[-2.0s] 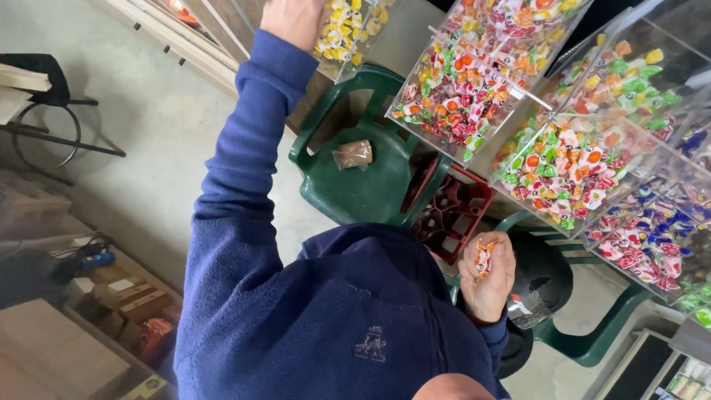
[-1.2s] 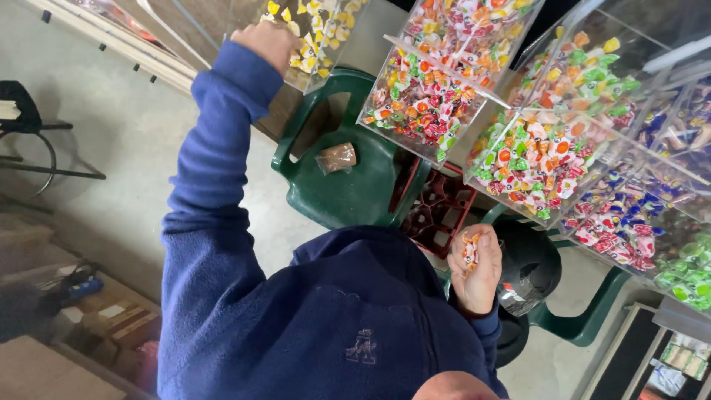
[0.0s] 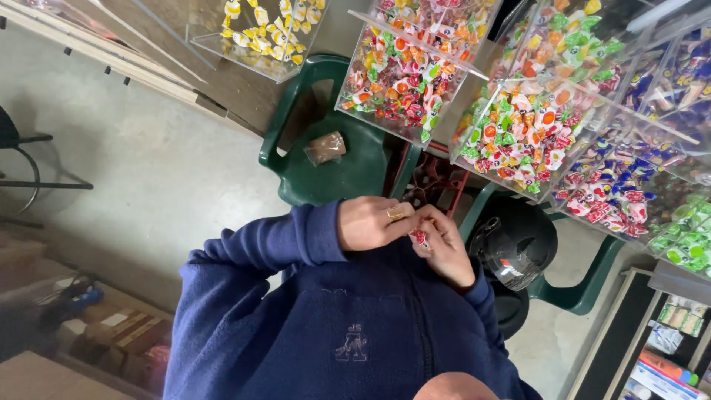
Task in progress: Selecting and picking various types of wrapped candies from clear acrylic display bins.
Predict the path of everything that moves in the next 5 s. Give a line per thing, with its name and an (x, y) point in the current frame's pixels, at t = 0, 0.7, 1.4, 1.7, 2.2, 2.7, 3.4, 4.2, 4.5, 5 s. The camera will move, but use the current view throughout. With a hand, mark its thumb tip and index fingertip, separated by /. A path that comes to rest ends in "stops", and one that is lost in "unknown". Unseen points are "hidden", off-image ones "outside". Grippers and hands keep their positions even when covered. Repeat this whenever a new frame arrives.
handful of orange wrapped candies: (422, 239) (410, 257) (415, 255) (416, 253) (460, 211) (433, 213) (504, 272) (597, 288) (595, 279) (489, 246)
red wrapped candy: (418, 237) (393, 252) (397, 249) (399, 247) (442, 209) (401, 200) hidden hidden hidden hidden
left hand: (399, 235)/(414, 222) (388, 210)/(389, 199) (388, 89)/(389, 75) (383, 85)/(386, 71) (415, 161)/(432, 143) (404, 210)/(405, 198) (533, 217)/(571, 212) (586, 315)/(612, 307) (572, 308)/(599, 304) (441, 251)/(458, 240)
right hand: (423, 223)/(416, 226) (393, 268)/(395, 258) (395, 264)/(400, 257) (397, 261)/(401, 256) (447, 211)/(434, 210) (432, 217)/(418, 217) (507, 267)/(490, 273) (603, 275)/(584, 273) (603, 272)/(573, 267) (503, 235)/(479, 237)

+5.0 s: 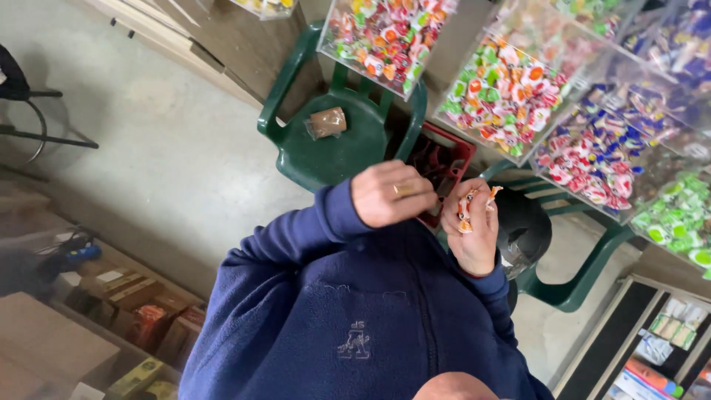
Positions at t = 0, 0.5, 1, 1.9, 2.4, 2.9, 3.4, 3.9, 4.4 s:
handful of orange wrapped candies: (472, 207) (432, 187) (434, 195) (510, 274) (561, 336) (515, 260) (454, 232) (459, 232) (498, 205)
green wrapped candy: hidden hidden hidden (576, 247) outside hidden hidden hidden hidden
green wrapped candy: hidden hidden hidden hidden hidden hidden hidden (432, 93) (472, 176)
left hand: (416, 203)/(434, 190) (379, 23)/(379, 8) (387, 19)/(392, 0) (546, 229)/(567, 228) outside (524, 246)/(548, 241) (434, 113)/(433, 57) (430, 107)/(433, 89) (471, 184)/(484, 169)
right hand: (488, 194)/(463, 197) (449, 171)/(426, 176) (452, 177)/(429, 180) (527, 266)/(506, 257) (579, 331)/(558, 322) (526, 248)/(511, 252) (459, 217)/(445, 220) (462, 217)/(450, 219) (485, 182)/(493, 172)

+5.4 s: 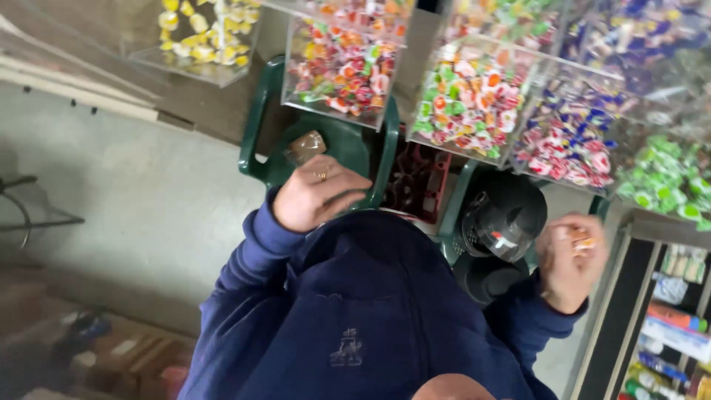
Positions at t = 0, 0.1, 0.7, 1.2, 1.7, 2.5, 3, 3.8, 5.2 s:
handful of orange wrapped candies: (581, 240) (520, 234) (461, 233) (462, 231) (457, 231) (454, 233) (450, 232) (457, 231) (446, 229)
left hand: (361, 200)/(366, 183) (334, 167)/(337, 156) (378, 88)/(382, 80) (338, 80)/(334, 75) (325, 93)/(322, 88) (293, 90)/(302, 70) (298, 91)/(302, 90) (350, 67)/(352, 60) (349, 68)/(342, 27)
right hand: (561, 224)/(562, 222) (501, 226)/(501, 224) (443, 228)/(444, 227) (443, 225)/(443, 224) (438, 225)/(440, 224) (437, 227)/(438, 226) (431, 226)/(432, 224) (439, 225)/(439, 224) (428, 224)/(429, 223)

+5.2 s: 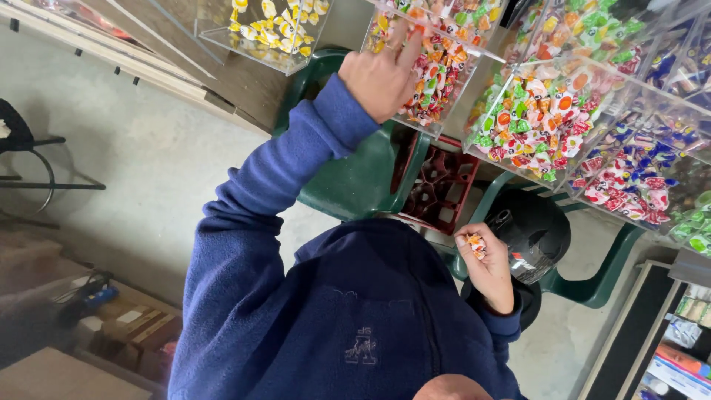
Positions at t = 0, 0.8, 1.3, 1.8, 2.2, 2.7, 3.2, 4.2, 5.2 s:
handful of orange wrapped candies: (477, 244) (478, 244) (475, 244) (470, 241) (464, 240) stops
clear acrylic bin lid: (435, 31) (435, 31) (411, 59) (410, 79) (410, 79) (462, 43) (455, 25) (447, 23) (447, 23)
yellow wrapped candy: hidden hidden hidden (319, 76) (270, 13) hidden hidden hidden hidden
left hand: (411, 71)/(412, 29) (394, 58)/(393, 52) (407, 77)/(390, 75) (298, 102)/(315, 81) (262, 34)/(270, 22) (404, 60)/(444, 18) (447, 103)/(436, 35) (423, 59)/(426, 54) (420, 58)/(422, 50)
right hand: (458, 237)/(459, 236) (461, 236)/(461, 235) (457, 236)/(459, 235) (452, 236)/(451, 234) (445, 235)/(444, 232) (445, 235)/(446, 231) (448, 231)/(450, 227) (441, 233)/(443, 228) (443, 232)/(445, 228)

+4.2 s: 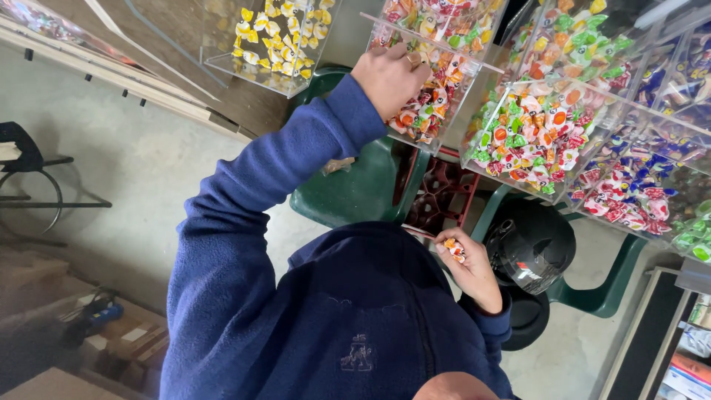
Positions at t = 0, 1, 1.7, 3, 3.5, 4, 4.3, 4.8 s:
left hand: (412, 79)/(415, 74) (410, 78)/(411, 71) (400, 103)/(397, 88) (228, 77)/(222, 73) (305, 85)/(313, 72) (416, 85)/(416, 56) (415, 95)/(403, 84) (281, 132)/(294, 111)

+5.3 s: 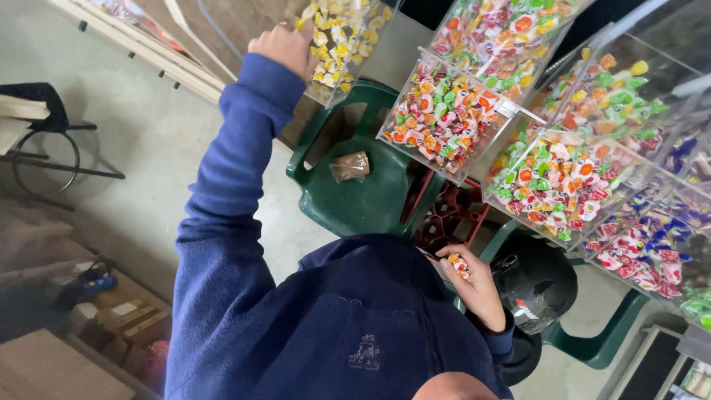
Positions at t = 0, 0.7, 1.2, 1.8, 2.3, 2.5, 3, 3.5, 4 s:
handful of orange wrapped candies: (459, 264) (471, 271) (469, 271) (468, 273) (471, 274) (471, 275) (468, 272) (455, 264) (462, 268)
yellow wrapped candy: hidden hidden hidden hidden hidden hidden (454, 87) (310, 40) hidden
left hand: (310, 47)/(302, 28) (454, 116)/(472, 94) (423, 119)/(462, 95) (417, 132)/(434, 108) (471, 109)/(462, 85) (477, 113)/(464, 79) (427, 124)/(449, 90) (306, 66)/(311, 33) (449, 105)/(453, 101)

